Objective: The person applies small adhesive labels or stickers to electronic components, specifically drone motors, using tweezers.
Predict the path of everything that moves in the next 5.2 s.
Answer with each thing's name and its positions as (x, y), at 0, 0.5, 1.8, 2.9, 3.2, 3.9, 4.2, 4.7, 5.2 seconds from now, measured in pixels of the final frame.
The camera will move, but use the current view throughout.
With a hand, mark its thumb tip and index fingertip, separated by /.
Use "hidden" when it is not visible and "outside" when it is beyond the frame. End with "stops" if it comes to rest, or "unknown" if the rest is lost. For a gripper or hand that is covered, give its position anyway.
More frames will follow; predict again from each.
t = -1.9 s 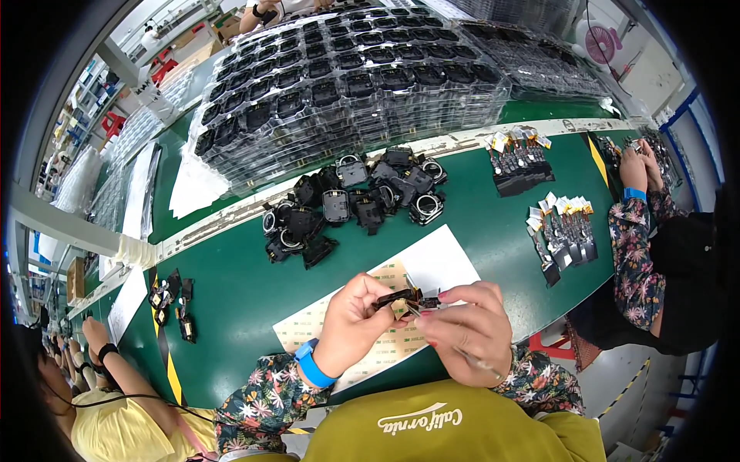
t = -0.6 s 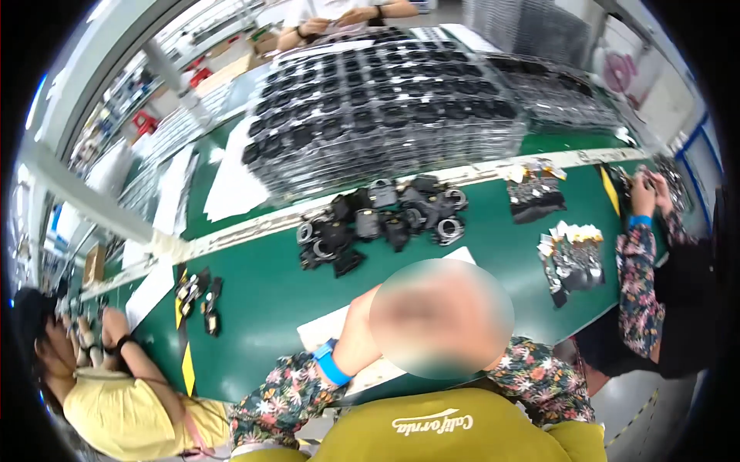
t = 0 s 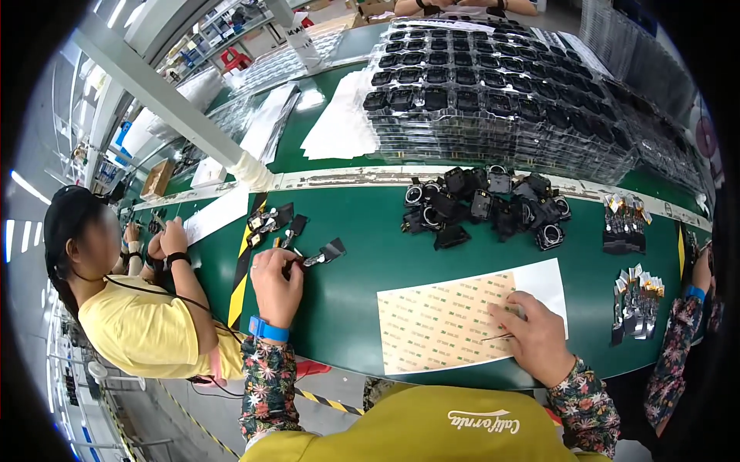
metal tweezers: (499, 336) (499, 337) (506, 224) (551, 317) (560, 341) (590, 266) (565, 278) (502, 334) (498, 335)
black housing with flex cable: (296, 256) (274, 244) hidden hidden hidden hidden hidden hidden hidden
flex cable with small battery: hidden hidden hidden hidden (574, 319) (550, 276) (529, 284) (515, 302) (512, 304)
left hand: (291, 268)/(292, 261) (265, 248)/(265, 217) (453, 214)/(458, 189) (522, 297)/(528, 277) (530, 280)/(534, 260) (485, 301)/(496, 293) (483, 299)/(498, 283) (478, 301)/(493, 287) (481, 299)/(490, 290)
right hand: (518, 329)/(497, 311) (519, 328)/(500, 310) (528, 228)/(522, 204) (615, 308)/(619, 295) (572, 335)/(578, 330) (556, 274)/(555, 260) (536, 284)/(530, 262) (518, 326)/(500, 296) (516, 330)/(498, 294)

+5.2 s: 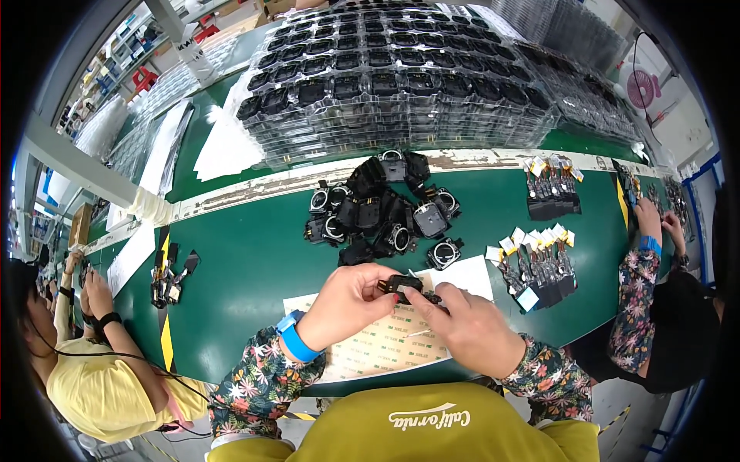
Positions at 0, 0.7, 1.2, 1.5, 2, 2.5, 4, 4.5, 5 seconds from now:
metal tweezers: (422, 333) (421, 336) (420, 338) (419, 340) (497, 278) (480, 275) (481, 282) (478, 315) (463, 381)
black plastic housing: (402, 284) (403, 285) (403, 288) (400, 293) (412, 316) (413, 321) (405, 278) stops
flex cable with small battery: (431, 297) (431, 300) (431, 300) (432, 304) (432, 342) (441, 346) (441, 290) stops
left hand: (395, 298)/(404, 285) (390, 301)/(399, 288) (393, 303)/(400, 292) (391, 302)/(396, 293) (397, 322)/(407, 315) (406, 323)/(417, 315) (396, 288)/(406, 276) stops
right hand: (443, 323)/(412, 290) (441, 325)/(411, 291) (439, 323)/(410, 291) (435, 324)/(410, 297) (492, 273)/(471, 286) (466, 281)/(460, 270) (474, 286)/(470, 266) (456, 312)/(452, 300) (434, 346)/(427, 340)

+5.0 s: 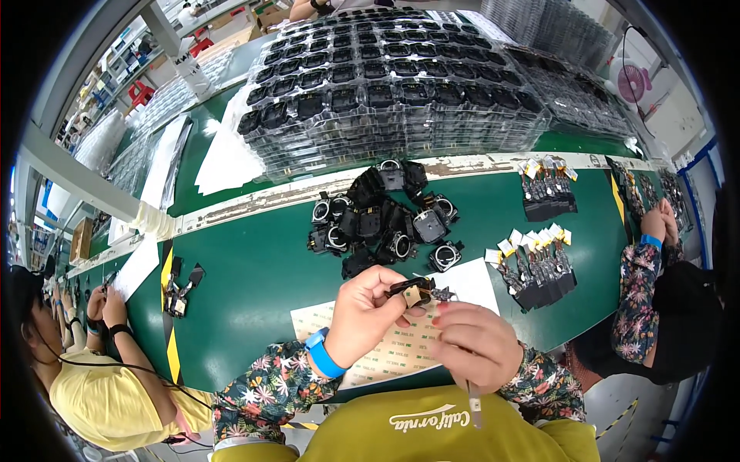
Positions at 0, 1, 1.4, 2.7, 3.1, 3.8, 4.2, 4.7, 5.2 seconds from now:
metal tweezers: (469, 379) (450, 323) (424, 348) (490, 265) (475, 284) (483, 272) (452, 311) (416, 344) (410, 346)
black plastic housing: (408, 285) (258, 272) (181, 288) (177, 299) stops
flex cable with small battery: (441, 295) (299, 249) (194, 272) stops
black plastic housing: hidden (358, 262) (358, 262) (394, 303) (389, 306) (393, 325) (405, 309) (407, 302) (402, 302)
flex cable with small battery: hidden hidden hidden (461, 285) (444, 290) (454, 296) (428, 304) (431, 305) (426, 312)
small 3M adhesive sticker: (413, 297) (274, 272) hidden hidden hidden hidden hidden hidden hidden
left hand: (403, 296)/(411, 283) (270, 272)/(264, 257) (175, 285)/(173, 274) (390, 311)/(402, 293) (392, 316)/(413, 290) (404, 328)/(418, 312) (395, 310)/(409, 293) (390, 309)/(407, 289) (393, 308)/(400, 295)
right hand: (440, 347)/(433, 341) (448, 322)/(438, 297) (444, 336)/(424, 315) (464, 280)/(456, 258) (453, 296)/(442, 266) (457, 287)/(443, 264) (443, 321)/(430, 290) (441, 338)/(416, 306) (439, 333)/(410, 306)

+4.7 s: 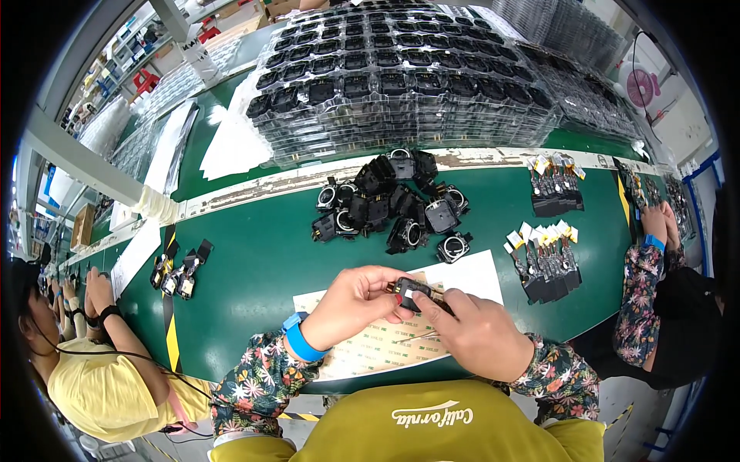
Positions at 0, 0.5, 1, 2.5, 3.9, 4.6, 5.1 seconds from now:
metal tweezers: (421, 336) (415, 338) (432, 327) (498, 256) (448, 371) (442, 329) (437, 301)
black plastic housing: (413, 293) (408, 293) (399, 293) (436, 329) (418, 288) stops
flex cable with small battery: (437, 297) (432, 304) (425, 310) (447, 353) (452, 290) (450, 294) (448, 296)
left hand: (396, 300)/(414, 280) (399, 298)/(406, 285) (399, 300)/(408, 286) (426, 324)/(439, 319) (413, 298)/(418, 284) (414, 305)/(418, 290) (411, 297)/(414, 285)
right hand: (446, 331)/(422, 297) (444, 325)/(417, 297) (443, 324)/(424, 298) (495, 254)/(482, 244) (435, 339)/(419, 329) (439, 294)/(437, 281) (441, 292)/(440, 277)

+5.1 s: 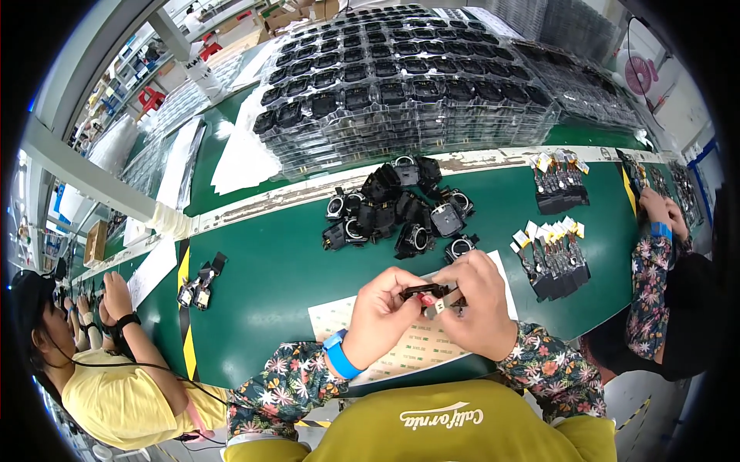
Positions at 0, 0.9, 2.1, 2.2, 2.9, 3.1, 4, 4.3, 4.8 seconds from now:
metal tweezers: (445, 303) (435, 318) (515, 277) (514, 280) (476, 263) (489, 244) (448, 297) (447, 320) (454, 317)
black plastic housing: (424, 291) (216, 287) (209, 297) stops
flex cable with small battery: (456, 298) (231, 278) stops
black plastic housing: (334, 237) (334, 237) (337, 238) (353, 257) (402, 293) (399, 292) (418, 297) (420, 301) (423, 304)
flex cable with small battery: hidden hidden (528, 262) (526, 263) (462, 254) (466, 266) (445, 302) (450, 306) (451, 309)
left hand: (420, 300)/(422, 288) (223, 280)/(218, 259) (334, 244)/(334, 220) (360, 262)/(361, 238) (389, 272)/(422, 276) (388, 273)/(420, 271) (417, 313)/(429, 273) (411, 316)/(423, 294) (413, 318)/(425, 298)
right hand: (448, 294)/(446, 280) (433, 309)/(424, 293) (522, 276)/(528, 265) (528, 280)/(532, 273) (471, 264)/(466, 237) (473, 256)/(457, 235) (463, 305)/(446, 287) (462, 327)/(439, 304) (465, 331)/(432, 310)

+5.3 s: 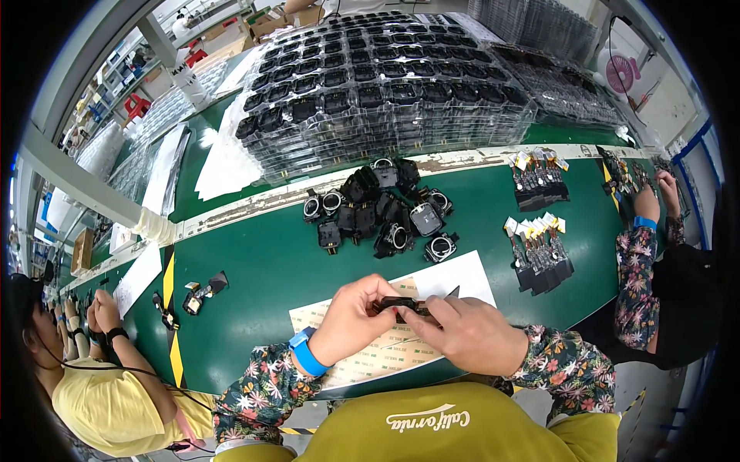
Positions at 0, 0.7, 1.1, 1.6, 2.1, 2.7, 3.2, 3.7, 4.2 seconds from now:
metal tweezers: (430, 318) (485, 281) (479, 285) (485, 265) (468, 266) (461, 314) (454, 337) hidden hidden
black plastic housing: (397, 304) (414, 339) (427, 344) (433, 343) (395, 282) (400, 284) (396, 285) (400, 289) (383, 293)
flex cable with small battery: (424, 308) (432, 363) (440, 366) (444, 367) (431, 292) (430, 289) (428, 300) (424, 287) (414, 298)
small 3M adhesive sticker: hidden hidden hidden (432, 289) (402, 296) (403, 294) (401, 293) (398, 300) hidden
left hand: (394, 312)/(398, 301) (404, 340)/(415, 334) (415, 344)/(424, 337) (418, 343)/(429, 335) (389, 290)/(394, 278) (392, 293)/(396, 280) (393, 294)/(396, 281) (391, 299)/(394, 285) (385, 302)/(388, 284)
right hand: (439, 332)/(407, 312) (471, 287)/(462, 286) (467, 287)/(456, 282) (476, 265)/(463, 261) (453, 268)/(445, 257) (437, 308)/(430, 299) (434, 319)/(426, 306) (413, 294)/(417, 277) (438, 309)/(436, 292)

